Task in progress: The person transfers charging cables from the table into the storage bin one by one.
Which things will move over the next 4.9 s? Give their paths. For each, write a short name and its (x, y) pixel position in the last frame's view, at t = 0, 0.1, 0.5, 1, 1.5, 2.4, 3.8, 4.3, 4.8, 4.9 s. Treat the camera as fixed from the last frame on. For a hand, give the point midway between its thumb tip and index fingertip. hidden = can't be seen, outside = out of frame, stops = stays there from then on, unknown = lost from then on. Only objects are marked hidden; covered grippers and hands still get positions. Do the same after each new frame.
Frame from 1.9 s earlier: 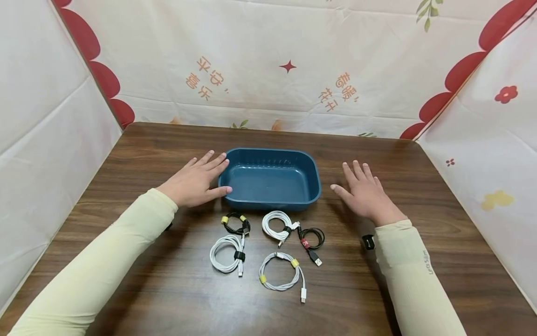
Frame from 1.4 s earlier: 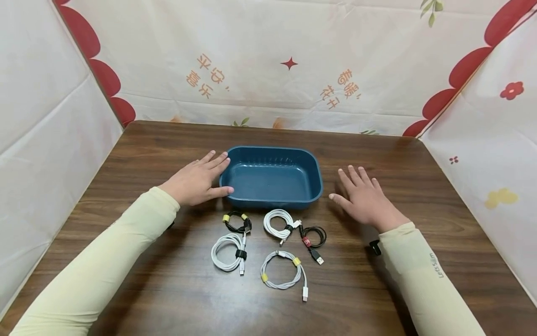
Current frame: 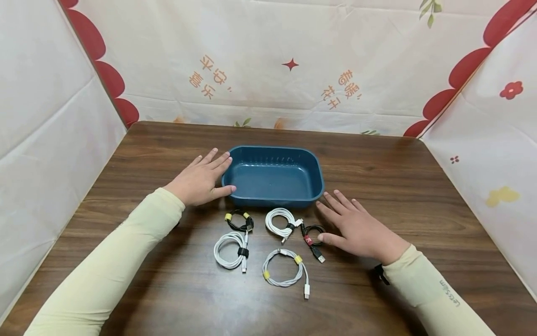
black coiled cable with red tie: (314, 237) (314, 237) (314, 237) (314, 237) (314, 237) (312, 236) (316, 236) (319, 229) (315, 212) (314, 209)

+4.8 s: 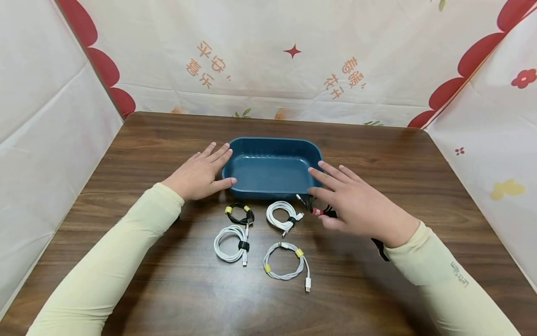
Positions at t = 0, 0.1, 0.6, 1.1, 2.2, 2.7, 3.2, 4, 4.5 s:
black coiled cable with red tie: (317, 207) (316, 204) (308, 195) (299, 188) (275, 173) (262, 163) (257, 160) (251, 164) (250, 166)
right hand: (323, 205) (321, 202) (315, 194) (308, 187) (284, 174) (270, 163) (264, 159) (257, 164) (256, 166)

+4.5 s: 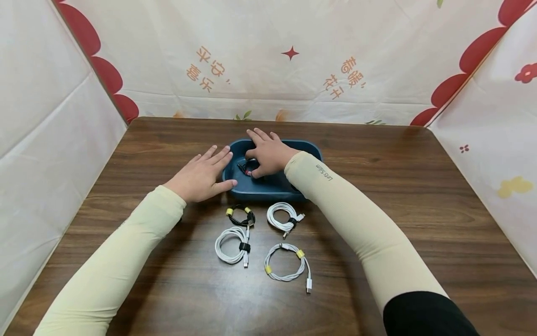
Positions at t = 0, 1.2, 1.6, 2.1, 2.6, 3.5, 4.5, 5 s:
right hand: (256, 167) (294, 150) (304, 162) (313, 167) stops

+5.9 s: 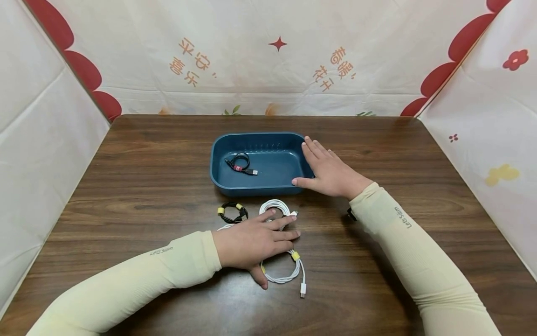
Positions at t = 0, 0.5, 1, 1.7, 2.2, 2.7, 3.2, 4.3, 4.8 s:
white coiled cable with yellow ties: (280, 264) (277, 248) (267, 219) (270, 159) (278, 157) (285, 155) (287, 156) (285, 166) (284, 167)
left hand: (290, 266) (287, 251) (278, 221) (281, 162) unknown

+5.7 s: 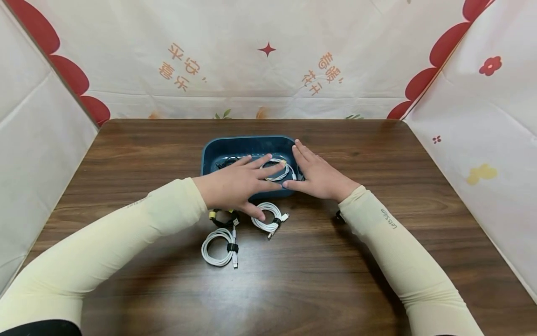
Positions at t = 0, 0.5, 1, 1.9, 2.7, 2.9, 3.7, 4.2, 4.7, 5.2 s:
small white coiled cable with black tie: (267, 217) (267, 217) (267, 217) (266, 219) (264, 221) (263, 221) (262, 217) (263, 214) (261, 201) (254, 175)
left hand: (282, 202) (279, 215) (281, 217) (278, 220) (273, 222) (272, 223) (272, 220) (273, 216) (272, 203) (264, 178)

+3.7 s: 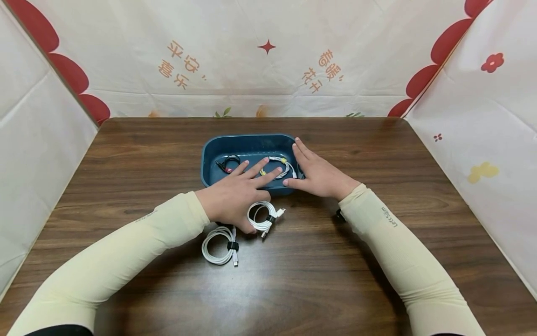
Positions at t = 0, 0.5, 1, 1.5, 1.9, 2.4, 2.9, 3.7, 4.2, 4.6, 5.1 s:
small white coiled cable with black tie: (262, 216) (263, 212) (261, 199) (254, 173) (254, 164) (255, 156) (260, 157) (256, 165) stops
left hand: (271, 219) (273, 215) (272, 201) (264, 176) unknown

